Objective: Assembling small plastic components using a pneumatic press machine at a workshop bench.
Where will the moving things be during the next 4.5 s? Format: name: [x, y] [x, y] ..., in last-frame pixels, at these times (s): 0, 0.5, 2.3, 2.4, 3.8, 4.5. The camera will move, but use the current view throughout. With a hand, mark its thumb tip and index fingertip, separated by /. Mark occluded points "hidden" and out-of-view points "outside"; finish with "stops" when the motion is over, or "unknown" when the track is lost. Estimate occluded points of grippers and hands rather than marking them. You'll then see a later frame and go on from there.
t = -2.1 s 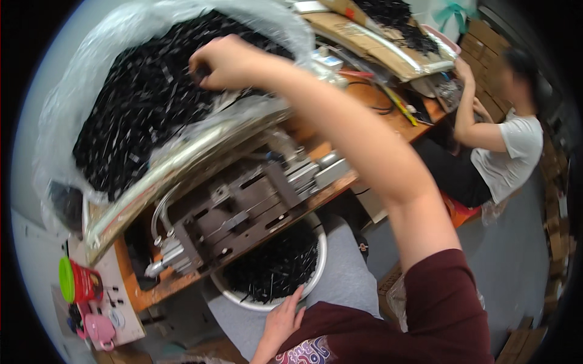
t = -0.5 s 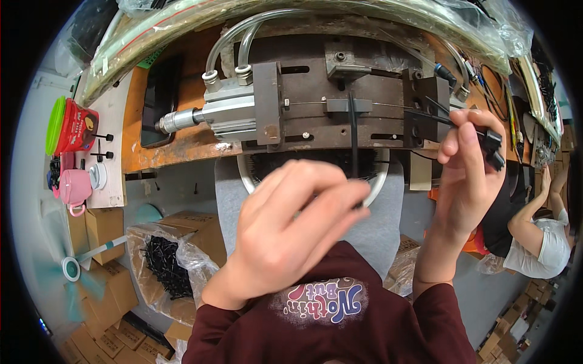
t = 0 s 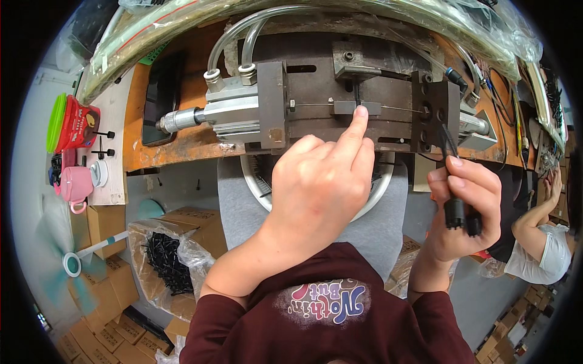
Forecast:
bunch of black plastic wands: [458, 196] [422, 217] [359, 96] [360, 94] hidden hidden
black plastic wand: [357, 98] [358, 123] hidden hidden hidden hidden
left hand: [357, 167]/[359, 146] [380, 209]/[394, 177] [338, 240]/[342, 209] [340, 241]/[345, 207] [356, 269]/[366, 236] [354, 232]/[365, 193]
right hand: [440, 177]/[448, 178] [391, 196]/[402, 182] [358, 168]/[365, 152] [360, 169]/[366, 150] unknown

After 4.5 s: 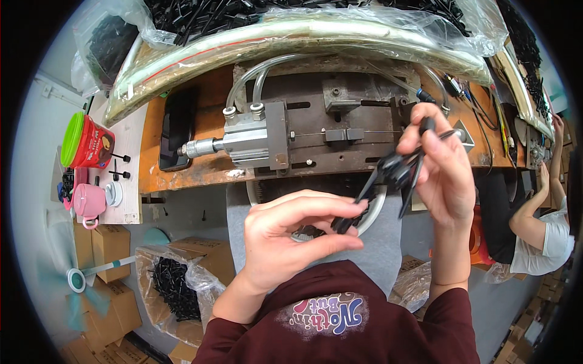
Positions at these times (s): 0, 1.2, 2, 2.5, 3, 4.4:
bunch of black plastic wands: [405, 164] [388, 172] [411, 182] [427, 153] [397, 186] hidden
black plastic wand: [358, 202] [347, 143] hidden hidden hidden hidden
white round basket of black parts: [314, 193] [314, 193] [314, 193] [314, 193] [314, 193] [314, 207]
left hand: [348, 235]/[353, 200] [373, 217]/[372, 184] [363, 200]/[369, 169] [351, 195]/[350, 175] [352, 189]/[353, 168] [268, 210]/[267, 205]
right hand: [433, 130]/[415, 111] [381, 211]/[381, 188] [402, 187]/[407, 164] [426, 156]/[422, 132] [395, 175]/[400, 174] [349, 225]/[345, 190]

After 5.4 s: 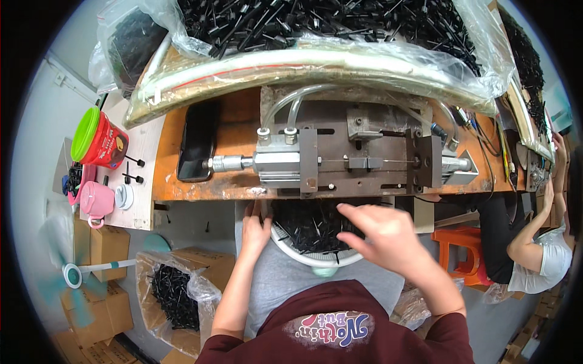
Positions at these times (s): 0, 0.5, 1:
left hand: [267, 216]/[254, 198] [301, 254]/[293, 238] [311, 259]/[303, 244]
right hand: [346, 236]/[344, 208] [353, 34]/outside [389, 35]/[390, 23]

